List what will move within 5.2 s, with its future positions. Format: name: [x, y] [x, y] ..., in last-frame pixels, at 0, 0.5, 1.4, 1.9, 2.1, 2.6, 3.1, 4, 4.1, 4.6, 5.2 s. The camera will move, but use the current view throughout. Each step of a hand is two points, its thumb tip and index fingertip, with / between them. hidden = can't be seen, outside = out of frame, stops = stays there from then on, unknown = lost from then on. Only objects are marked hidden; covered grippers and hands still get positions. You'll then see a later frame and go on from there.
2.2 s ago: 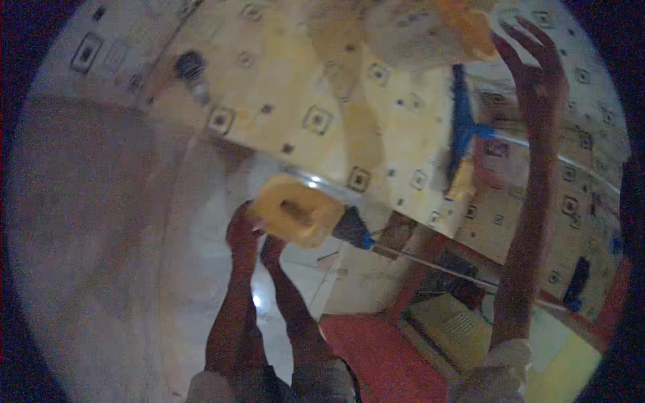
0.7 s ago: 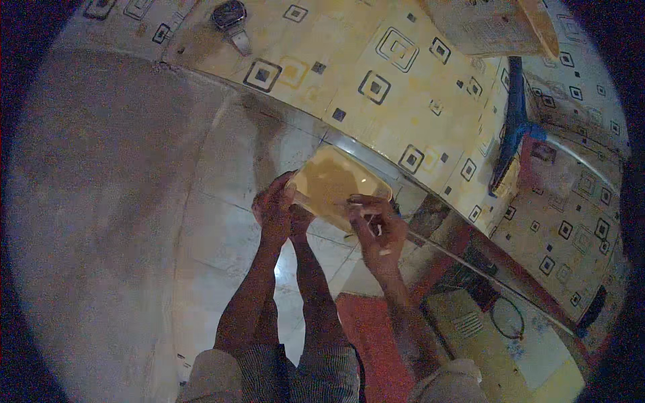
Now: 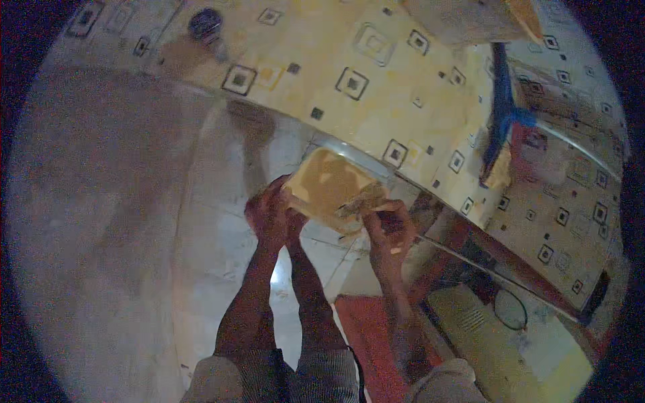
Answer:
worn paint-stained brush: [360, 205] [405, 184] [362, 198] [380, 194] [484, 114] [469, 91] [487, 99] [463, 124] [459, 129] [496, 72] [449, 100]
left hand: [283, 188]/[286, 181] [296, 192]/[293, 182] [294, 186]/[292, 176] [294, 186]/[294, 178] [300, 183]/[299, 177] [294, 180]/[294, 175] [304, 189]/[300, 176] [300, 177]/[300, 169] [302, 180]/[300, 172] [301, 181]/[299, 175] [294, 202]/[290, 183]
right hand: [364, 212]/[377, 210] [421, 195]/[429, 190] [367, 212]/[368, 202] [392, 201]/[387, 188] [499, 126]/[497, 121] [476, 91]/[476, 94] [498, 111]/[496, 105] [471, 132]/[468, 129] [464, 139]/[466, 140] [501, 80]/[502, 86] [461, 113]/[460, 107]

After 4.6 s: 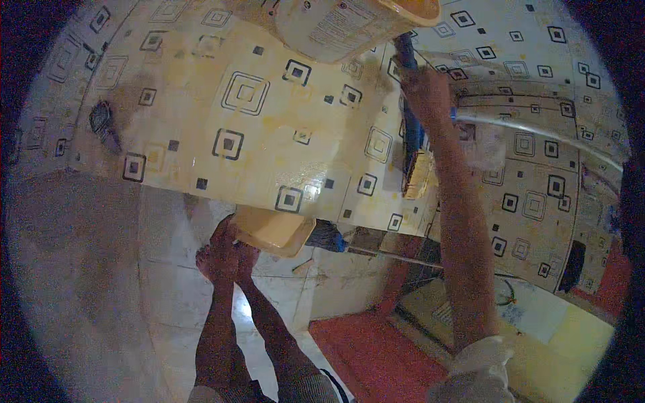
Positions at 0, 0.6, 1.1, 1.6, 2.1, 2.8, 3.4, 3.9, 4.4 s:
yellow plastic tub: [272, 230] [273, 231] [268, 229] [269, 226] [270, 226] [266, 223] stops
worn paint-stained brush: [401, 73] [349, 119] [337, 120] [363, 124] [371, 160] [366, 162] [373, 94] [321, 111] [293, 160]
left hand: [230, 230]/[229, 224] [232, 249]/[224, 231] [227, 242]/[221, 223] [225, 228]/[224, 215] [224, 225]/[224, 218] [219, 221]/[223, 214] [219, 222]/[219, 212] [225, 229]/[220, 215] [216, 232]/[217, 221]
right hand: [407, 79]/[411, 85] [365, 129]/[362, 123] [355, 135]/[340, 124] [373, 139]/[370, 132] [378, 170]/[380, 163] [372, 174]/[373, 161] [387, 94]/[388, 96] [337, 124]/[327, 104] [323, 169]/[304, 154]

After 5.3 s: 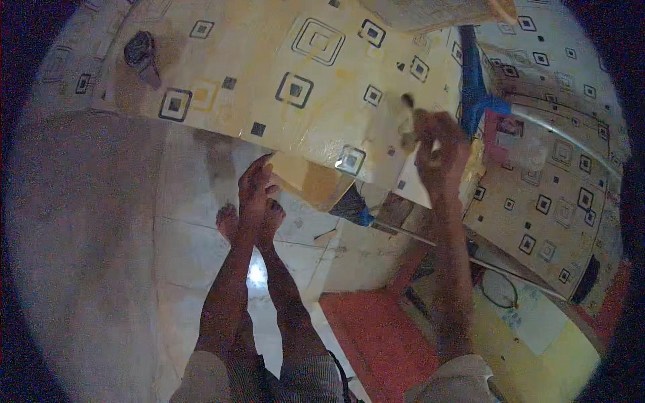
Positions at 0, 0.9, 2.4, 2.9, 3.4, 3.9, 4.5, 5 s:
yellow plastic tub: [310, 181] [303, 178] [304, 182] [311, 184] [301, 186] [295, 192] [305, 194] [291, 202]
worn paint-stained brush: [409, 119] [329, 199] [400, 77] [357, 159] [326, 199] [294, 191] [303, 193] [287, 202]
left hand: [271, 168]/[270, 159] [256, 170]/[260, 158] [261, 178]/[263, 168] [270, 187]/[267, 170] [264, 186]/[266, 173] [258, 186]/[262, 177] [267, 188]/[266, 179] [256, 201]/[251, 191]
right hand: [422, 132]/[416, 119] [344, 208]/[342, 199] [397, 67]/[403, 64] [375, 164]/[367, 151] [336, 207]/[333, 195] [323, 202]/[322, 192] [333, 249]/[331, 247] [300, 236]/[304, 238]

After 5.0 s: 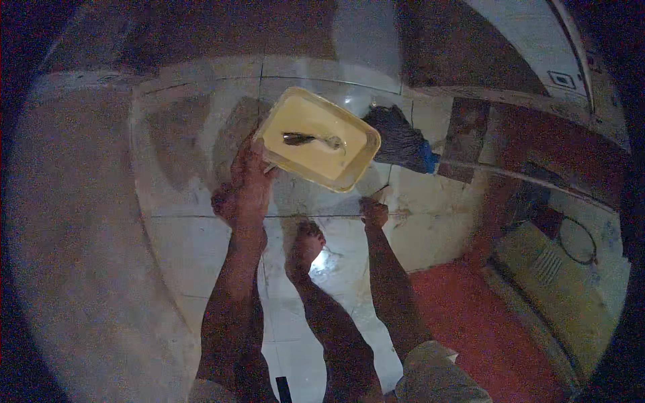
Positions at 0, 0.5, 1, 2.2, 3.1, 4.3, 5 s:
yellow plastic tub: [319, 139] [336, 148] [314, 122] [271, 99] [203, 70] [151, 37] [129, 13]
worn paint-stained brush: [311, 140] [331, 148] [303, 120] [263, 92] [205, 106] [107, 88] [95, 58]
flat brown scraper strip: [379, 195] [400, 202] hidden hidden hidden hidden hidden
left hand: [250, 146]/[250, 137] [269, 147]/[273, 138] [201, 134]/[222, 121] [173, 136]/[199, 126] [113, 137]/[144, 118] [61, 147]/[106, 121] [44, 139]/[90, 104]
right hand: [365, 203]/[370, 204] [396, 208]/[399, 199] [509, 219]/[508, 195] outside [257, 154]/[196, 93] unknown

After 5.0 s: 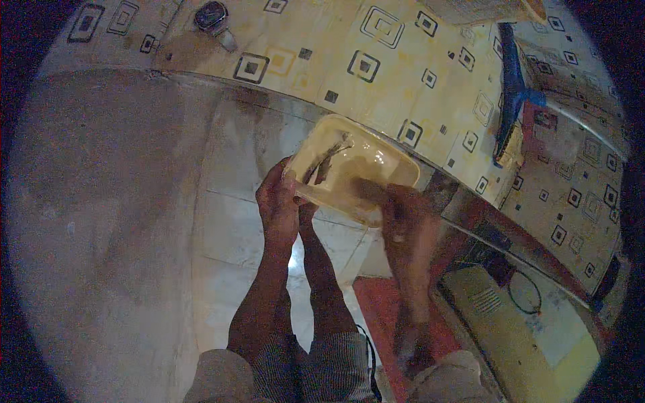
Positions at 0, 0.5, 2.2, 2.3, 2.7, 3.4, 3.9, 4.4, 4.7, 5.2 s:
yellow plastic tub: [353, 169] [357, 166] [362, 169] [362, 169] [374, 161] [369, 161] [376, 164] [374, 171] [370, 169] [364, 164]
worn paint-stained brush: [324, 159] [326, 155] [335, 158] [335, 157] [347, 152] [344, 156] [348, 154] [358, 173] stops
flat brown scraper strip: [369, 190] [363, 185] [398, 200] [397, 200] [411, 207] [415, 189] [379, 187] [376, 185] [375, 184] [372, 181]
left hand: [288, 171]/[294, 158] [290, 171]/[294, 155] [286, 177]/[292, 162] [284, 176]/[291, 162] [300, 175]/[305, 155] [301, 183]/[301, 159] [297, 183]/[300, 161] [308, 182]/[305, 163] [309, 179]/[303, 160] [313, 171]/[303, 155]
right hand: [387, 195]/[391, 187] [385, 190]/[388, 181] [428, 209]/[423, 194] [425, 213]/[422, 199] [432, 223]/[436, 215] [435, 207]/[442, 205] [399, 199]/[403, 187] [427, 186]/[415, 175] [414, 164]/[401, 145] [408, 203]/[387, 185]

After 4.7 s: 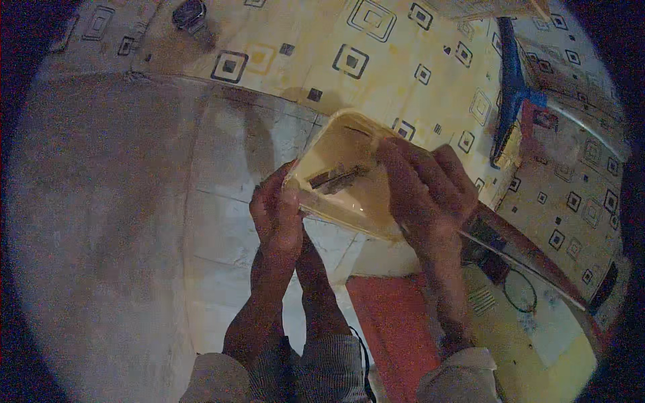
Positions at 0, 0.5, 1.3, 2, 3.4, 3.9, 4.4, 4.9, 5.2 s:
yellow plastic tub: [358, 173] [352, 168] [367, 153] [372, 161] [368, 151] [368, 143] [366, 150] [370, 145] [371, 140]
worn paint-stained brush: [340, 177] [342, 180] [372, 164] [359, 151] [337, 141] [338, 131] [338, 134] [344, 133] [348, 129]
flat brown scraper strip: [362, 191] [359, 189] [339, 176] [372, 165] [388, 148] [400, 189] [431, 154] [409, 177] [394, 177]
left hand: [292, 186]/[287, 164] [296, 176]/[287, 159] [291, 160]/[295, 141] [296, 166]/[299, 144] [300, 168]/[283, 143] [307, 156]/[295, 137] [284, 166]/[284, 142] [298, 163]/[294, 141] [302, 159]/[299, 134]
right hand: [405, 169]/[390, 150] [397, 212]/[374, 194] [377, 228]/[357, 205] [410, 212]/[389, 186] [431, 186]/[418, 175] [437, 218]/[425, 204] [456, 167]/[453, 151] [432, 182]/[427, 169] [430, 177]/[430, 164]

